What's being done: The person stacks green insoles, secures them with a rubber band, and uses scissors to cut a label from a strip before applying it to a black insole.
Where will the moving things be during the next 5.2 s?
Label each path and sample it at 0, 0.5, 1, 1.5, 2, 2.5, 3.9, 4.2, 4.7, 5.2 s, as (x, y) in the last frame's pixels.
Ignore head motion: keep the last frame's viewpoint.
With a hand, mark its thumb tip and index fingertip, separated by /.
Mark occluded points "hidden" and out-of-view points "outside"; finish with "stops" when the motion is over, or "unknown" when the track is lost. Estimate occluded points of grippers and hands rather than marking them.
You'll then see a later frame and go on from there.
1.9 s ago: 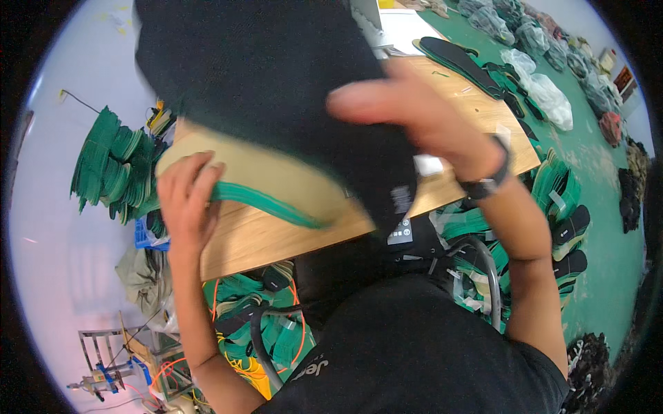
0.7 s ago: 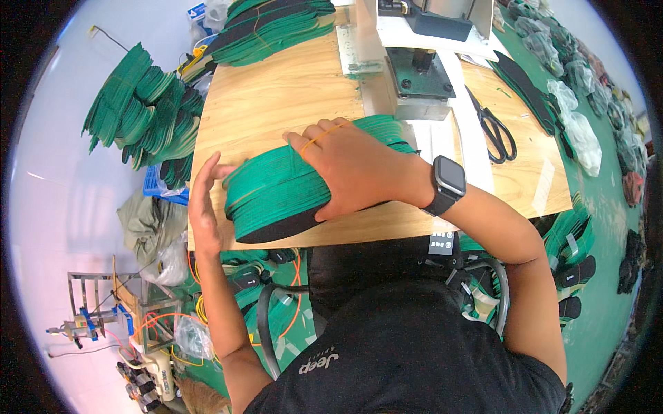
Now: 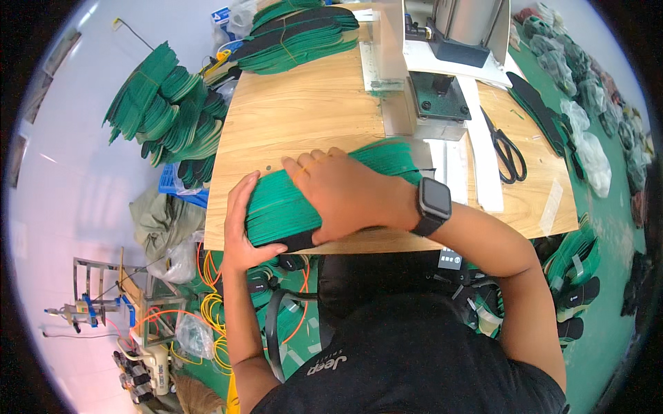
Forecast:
thick stack of green insoles with printed black top: (321, 194) (291, 334) (319, 317) (437, 172) (493, 152) (462, 146) (191, 290) (206, 285) (228, 276) hidden
yellow rubber band: (309, 166) (274, 322) (262, 300) (446, 180) (533, 248) (520, 203) (204, 298) (216, 286) hidden hidden
left hand: (289, 249)/(256, 177) (291, 316)/(294, 307) (206, 284)/(199, 248) (340, 205)/(347, 200) (485, 297)/(493, 287) (494, 234)/(454, 150) (199, 296)/(163, 294) (204, 281)/(177, 292) (183, 65)/(177, 55) (295, 39)/(292, 30)
right hand: (321, 232)/(292, 164) (344, 387)/(305, 335) (369, 367)/(309, 303) (487, 239)/(520, 150) (536, 196)/(560, 147) (576, 179)/(595, 149) (566, 178)/(565, 175) (564, 182)/(563, 179) (566, 188)/(564, 186) (561, 192)/(558, 191)

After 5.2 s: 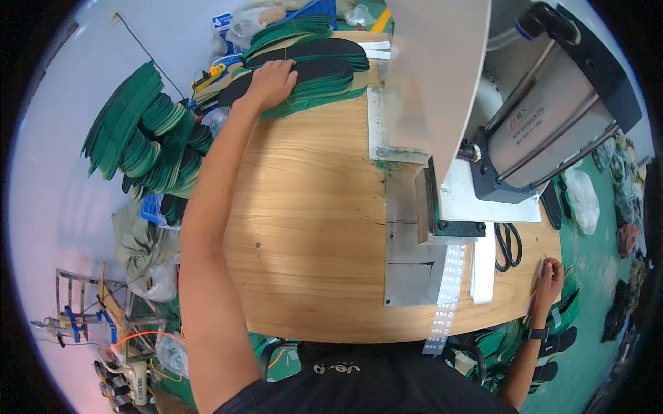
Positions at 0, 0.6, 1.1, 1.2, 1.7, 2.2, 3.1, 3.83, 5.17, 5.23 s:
banded bundle of green insoles with tan face: (298, 85) (303, 159) (270, 243) (262, 246) (251, 257) (255, 259) (248, 237) (247, 172) stops
thin stack of black-topped green insoles: hidden hidden hidden hidden (294, 239) (283, 248) (284, 225) (337, 292) (331, 302) (332, 306)
translucent strip of white labels: (448, 298) (448, 298) (448, 298) (448, 298) (448, 298) (448, 298) (448, 298) (448, 298) (526, 250) (537, 246)
left hand: (296, 75)/(294, 62) (301, 188)/(325, 129) (244, 254)/(198, 220) (262, 257)/(211, 221) (265, 262)/(223, 216) (265, 260)/(233, 217) (252, 238)/(238, 196) (307, 305)/(339, 268) (291, 310)/(323, 282) (294, 312)/(327, 286)
right hand: (550, 264)/(548, 261) (561, 274)/(560, 267) (328, 281)/(339, 231) (312, 287)/(320, 238) (323, 274)/(317, 231) (282, 296)/(300, 244) (288, 252)/(294, 235) (341, 321)/(349, 286) (520, 252)/(524, 245) (514, 260)/(523, 248)

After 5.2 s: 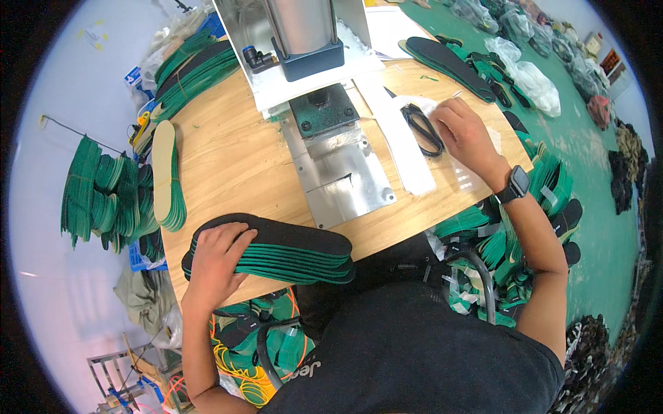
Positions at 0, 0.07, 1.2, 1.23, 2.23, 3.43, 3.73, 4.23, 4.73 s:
thin stack of black-topped green insoles: (271, 250) (270, 252) (304, 215) (303, 213) (304, 209) (305, 213) (309, 218) stops
left hand: (244, 272)/(252, 233) (244, 272)/(253, 233) (263, 254)/(246, 207) (263, 254)/(245, 205) (271, 245)/(244, 204) (259, 242)/(235, 207) (252, 226)/(238, 205) (270, 272)/(241, 216) (266, 270)/(234, 214)
right hand: (437, 128)/(437, 119) (431, 137)/(433, 121) (365, 225)/(352, 177) (369, 225)/(356, 176) (360, 221)/(346, 161) (367, 216)/(360, 176) (366, 201)/(363, 168) (386, 222)/(379, 168) (389, 222)/(383, 168)

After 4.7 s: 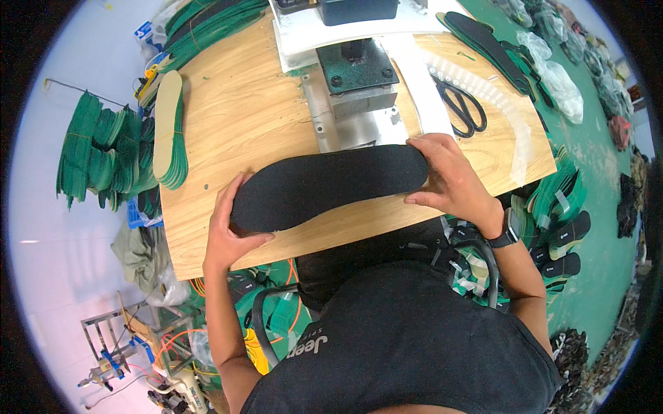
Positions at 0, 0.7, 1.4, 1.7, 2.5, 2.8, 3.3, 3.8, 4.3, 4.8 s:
thin stack of black-topped green insoles: (327, 182) (320, 158) (305, 140) stops
translucent strip of white labels: (491, 96) (491, 96) (491, 96) (491, 96) (478, 132) (413, 198) (378, 169) (387, 173) (383, 179) (383, 209)
black scissors: (457, 103) (457, 103) (457, 103) (457, 103) (457, 103) (457, 103) (457, 100) (511, 157) (459, 228) (448, 225)
left hand: (271, 237)/(241, 173) (261, 212)/(219, 153) (254, 185)/(211, 126) (253, 185)/(207, 128) (394, 172)/(405, 169) (398, 156)/(409, 153) (372, 185)/(381, 185) (376, 184)/(388, 185) (376, 185)/(385, 189) (384, 198)/(391, 200)
right hand: (411, 199)/(414, 141) (400, 164)/(397, 114) (383, 140)/(384, 90) (380, 135)/(384, 83) (452, 99)/(460, 110) (432, 245)/(438, 237) (463, 108)/(476, 102) (505, 179)/(488, 127) (460, 283)/(444, 205) (453, 278)/(439, 201)

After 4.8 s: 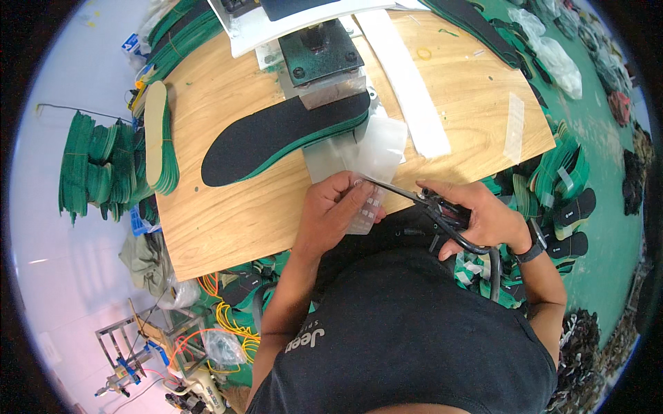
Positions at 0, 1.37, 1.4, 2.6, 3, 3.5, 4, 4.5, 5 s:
translucent strip of white labels: (365, 197) (344, 198) (344, 198) (360, 158) (359, 163) (358, 165) (340, 170) (324, 177) (310, 192)
black scissors: (435, 209) (456, 66) stops
left hand: (366, 185)/(374, 187) (331, 192)/(342, 181) (330, 186)/(341, 174) (303, 142)/(282, 100) (303, 143)/(286, 99) (297, 136)/(282, 95) (305, 155)/(309, 144) (320, 165)/(313, 167) (297, 170)/(303, 168)
right hand: (445, 265)/(426, 184) (359, 216)/(359, 192) (351, 219)/(352, 199) (352, 115)/(352, 132) (352, 117)/(349, 133) (365, 151)/(362, 165) (348, 163)/(348, 175) (326, 173)/(331, 166) (324, 189)/(323, 180)

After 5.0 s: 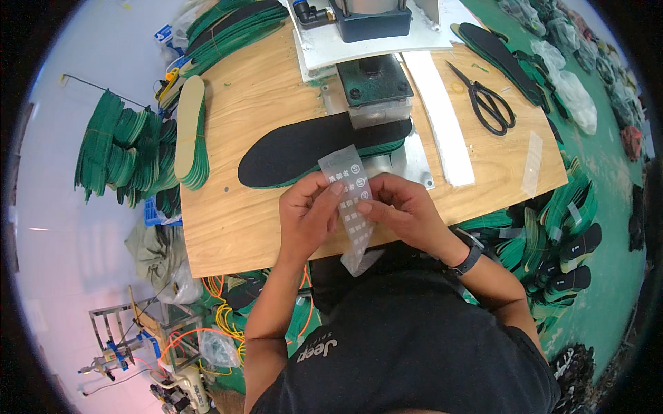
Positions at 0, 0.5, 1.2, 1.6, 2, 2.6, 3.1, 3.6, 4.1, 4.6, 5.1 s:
translucent strip of white labels: (352, 207) (394, 198) (394, 183) (395, 184) (395, 188) (396, 184) (427, 187) (399, 181) (396, 183) stops
single black insole with green edge: hidden hidden (324, 139) (322, 140) (321, 144) (324, 140) (327, 136) (304, 125) (301, 122) (304, 120) (307, 127)
left hand: (337, 185)/(343, 183) (334, 154)/(325, 131) (343, 156)/(331, 111) (344, 153)/(329, 109) (346, 156)/(332, 109) (337, 154)/(329, 133) (316, 145)/(315, 136) (295, 133)/(305, 124) (299, 111)/(307, 119) (312, 120)/(307, 134) (313, 127)/(308, 138)
right hand: (362, 206)/(360, 197) (401, 196)/(401, 209) (394, 141)/(392, 157) (393, 139)/(392, 153) (392, 137)/(391, 154) (402, 151)/(396, 160) (444, 133)/(437, 141) (399, 138)/(398, 155) stops

